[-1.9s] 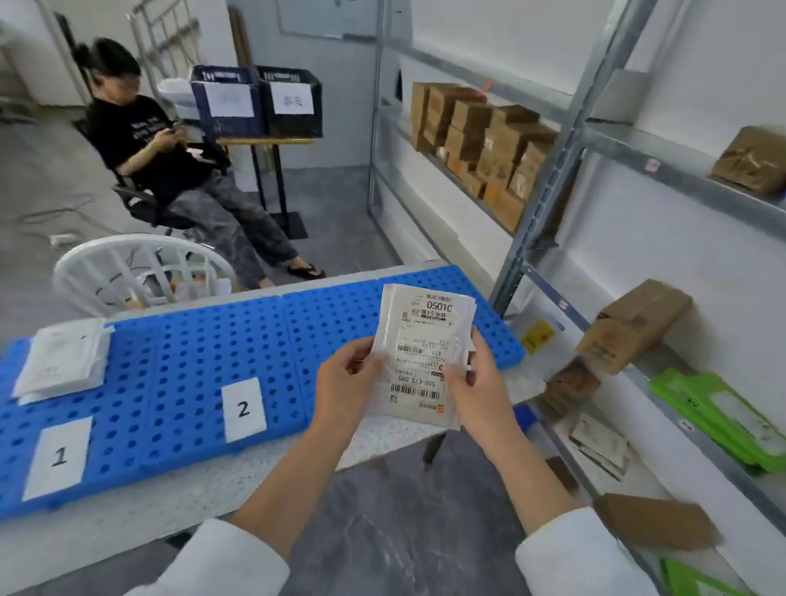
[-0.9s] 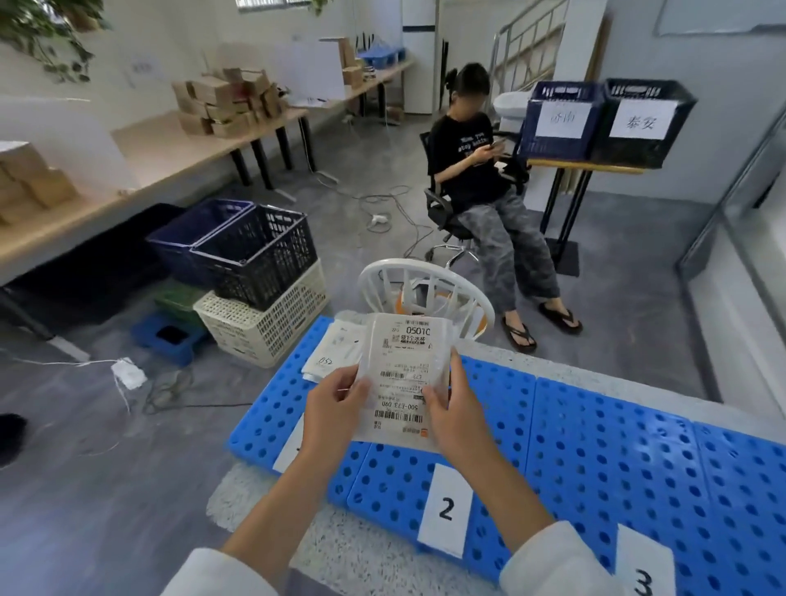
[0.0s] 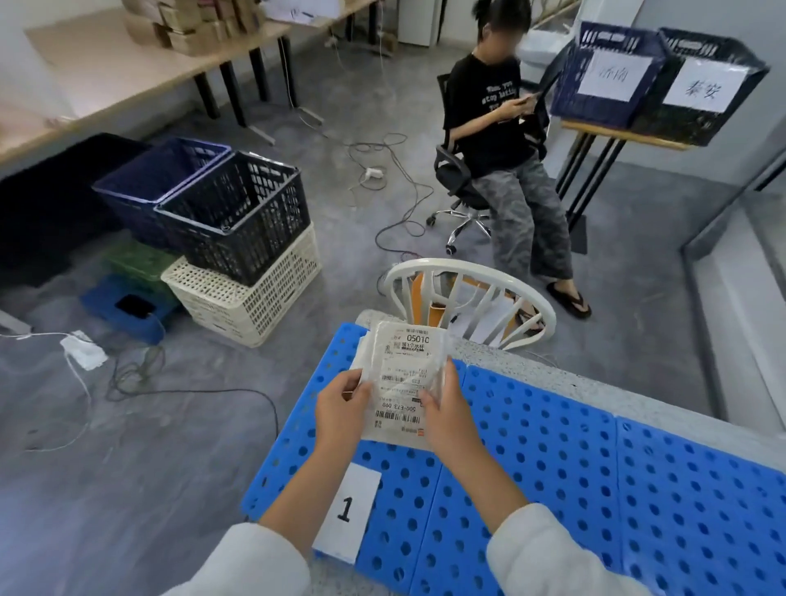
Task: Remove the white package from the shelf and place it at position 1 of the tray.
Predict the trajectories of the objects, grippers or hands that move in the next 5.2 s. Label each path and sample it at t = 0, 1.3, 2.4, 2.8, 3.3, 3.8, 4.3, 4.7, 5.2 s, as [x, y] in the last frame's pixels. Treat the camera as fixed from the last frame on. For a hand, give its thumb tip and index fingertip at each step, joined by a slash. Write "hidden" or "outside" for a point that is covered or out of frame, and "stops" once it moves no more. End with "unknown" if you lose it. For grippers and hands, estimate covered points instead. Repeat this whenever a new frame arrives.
left hand: [366, 380]/[371, 375] [362, 350]/[366, 341] unknown
right hand: [423, 387]/[446, 351] [422, 374]/[428, 368] unknown

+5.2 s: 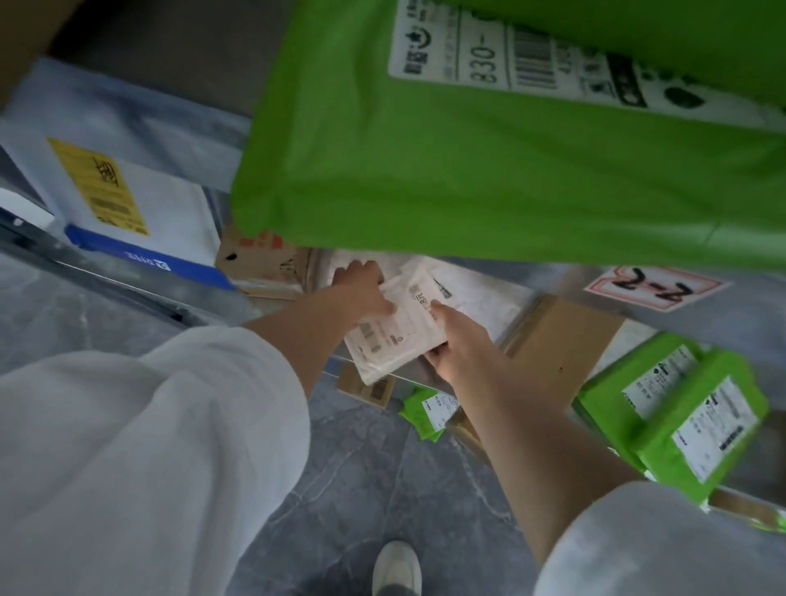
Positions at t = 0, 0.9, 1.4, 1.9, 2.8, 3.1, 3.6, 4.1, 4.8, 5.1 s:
small white barcode mailer bundle: [395, 323] outside hidden hidden hidden hidden hidden hidden hidden hidden
left hand: [386, 307]/[375, 297] [266, 522]/[263, 583] unknown
right hand: [419, 310]/[422, 317] outside unknown

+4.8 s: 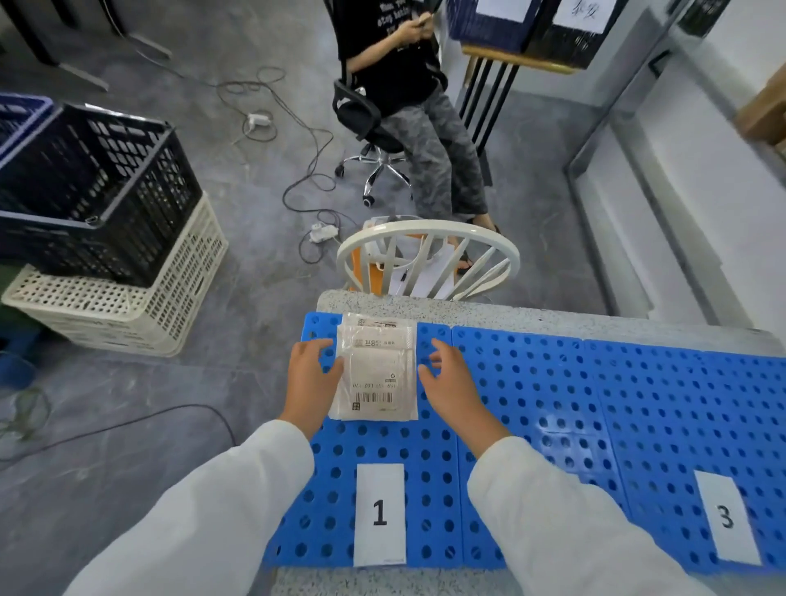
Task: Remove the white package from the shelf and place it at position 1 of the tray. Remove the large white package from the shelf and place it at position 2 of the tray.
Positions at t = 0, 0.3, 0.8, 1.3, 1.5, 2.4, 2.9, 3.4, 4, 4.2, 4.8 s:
left hand: [342, 356]/[333, 339] [456, 365]/[448, 346] outside unknown
right hand: [420, 363]/[433, 337] [486, 379]/[499, 347] outside unknown

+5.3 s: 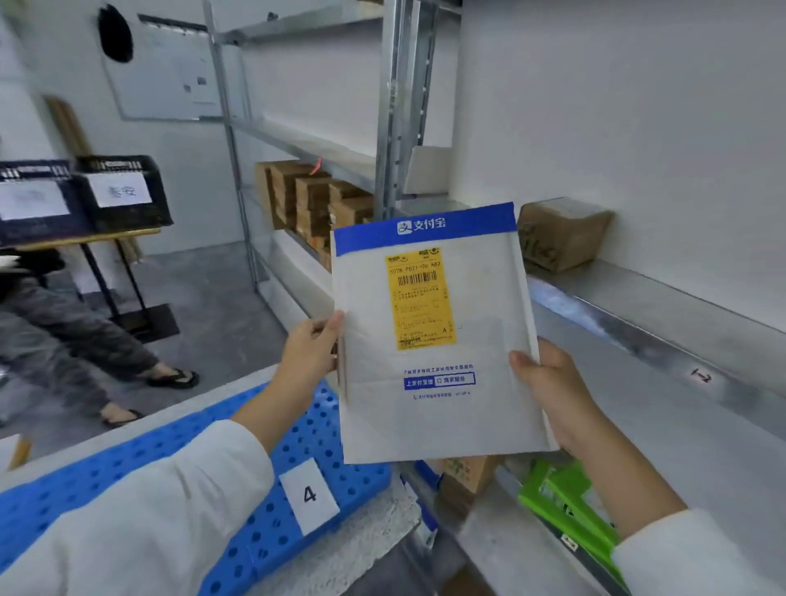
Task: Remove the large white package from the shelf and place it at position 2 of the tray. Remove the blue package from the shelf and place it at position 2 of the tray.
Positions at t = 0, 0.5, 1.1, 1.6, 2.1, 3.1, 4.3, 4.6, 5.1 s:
large white envelope with blue stripe and yellow label: [436, 335] [227, 393] outside outside outside outside hidden hidden hidden
left hand: [337, 310]/[342, 324] [147, 422]/[154, 417] outside outside outside outside unknown
right hand: [510, 348]/[502, 345] [312, 372]/[308, 374] [89, 435]/[87, 437] outside outside [22, 467]/[65, 440] unknown

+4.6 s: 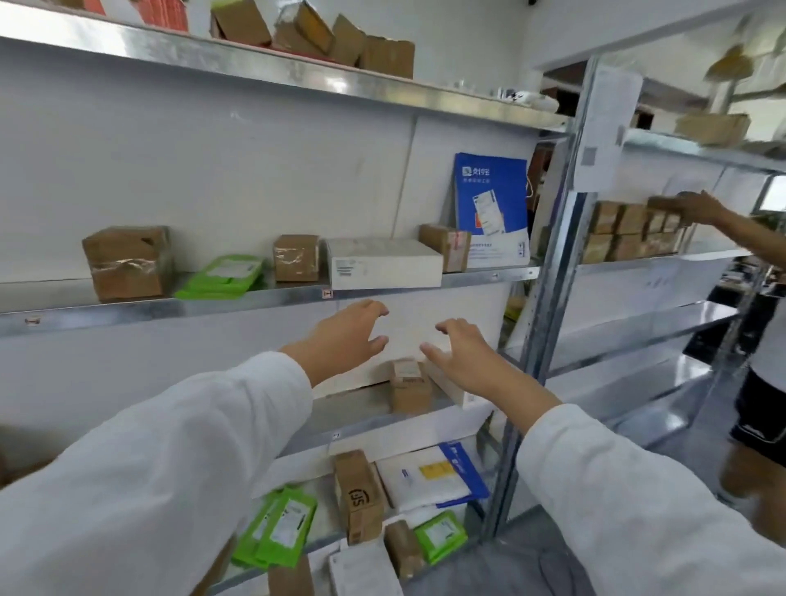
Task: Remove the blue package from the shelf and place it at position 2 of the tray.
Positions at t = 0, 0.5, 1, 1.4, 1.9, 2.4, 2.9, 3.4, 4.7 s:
blue Alipay envelope package: [493, 211] [493, 211] [493, 211] [493, 211] [491, 214] [505, 203] [535, 205] [466, 232] hidden
left hand: [389, 334]/[388, 307] [474, 279]/[475, 259] [495, 235]/[492, 221] [483, 212]/[476, 208] [466, 217]/[471, 217] [473, 207]/[465, 204] [498, 209]/[494, 208] [420, 244]/[412, 246] unknown
right hand: [422, 342]/[436, 322] [482, 285]/[498, 277] [519, 247]/[527, 240] [523, 224]/[526, 220] [518, 230]/[514, 230] [538, 214]/[536, 216] [567, 218]/[563, 224] [503, 245]/[497, 242] unknown

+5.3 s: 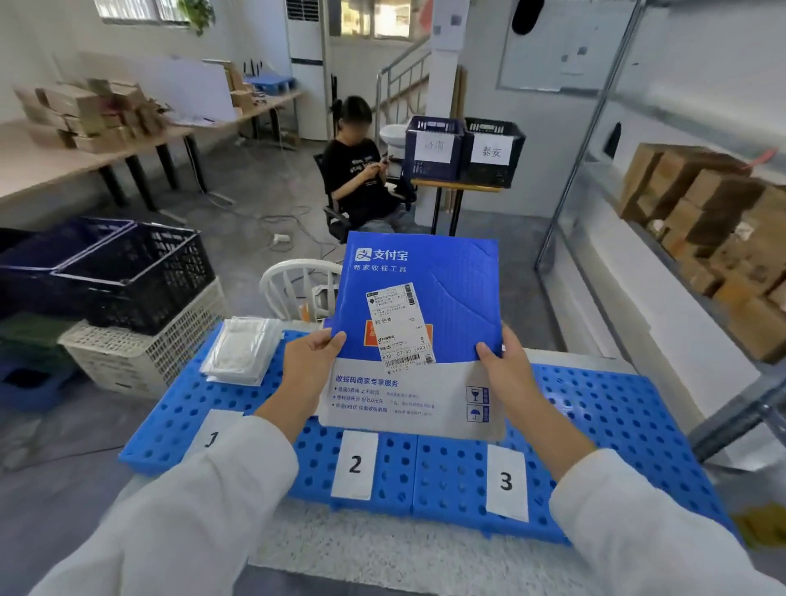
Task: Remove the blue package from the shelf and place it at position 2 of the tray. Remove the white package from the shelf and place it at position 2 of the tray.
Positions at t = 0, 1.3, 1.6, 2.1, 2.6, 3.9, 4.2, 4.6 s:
blue Alipay envelope package: [415, 335] [346, 341] [348, 346] [362, 330] [362, 330] hidden hidden hidden
left hand: [342, 333]/[350, 333] [317, 362]/[312, 366] [316, 363]/[314, 365] [348, 342]/[350, 336] [555, 369]/[557, 343] outside/[776, 472] [762, 488]/[752, 473] [757, 484]/[751, 465]
right hand: [480, 340]/[490, 315] [388, 366]/[410, 348] [392, 372]/[412, 352] [407, 359]/[419, 352] [577, 386]/[603, 368] [784, 537]/outside outside outside

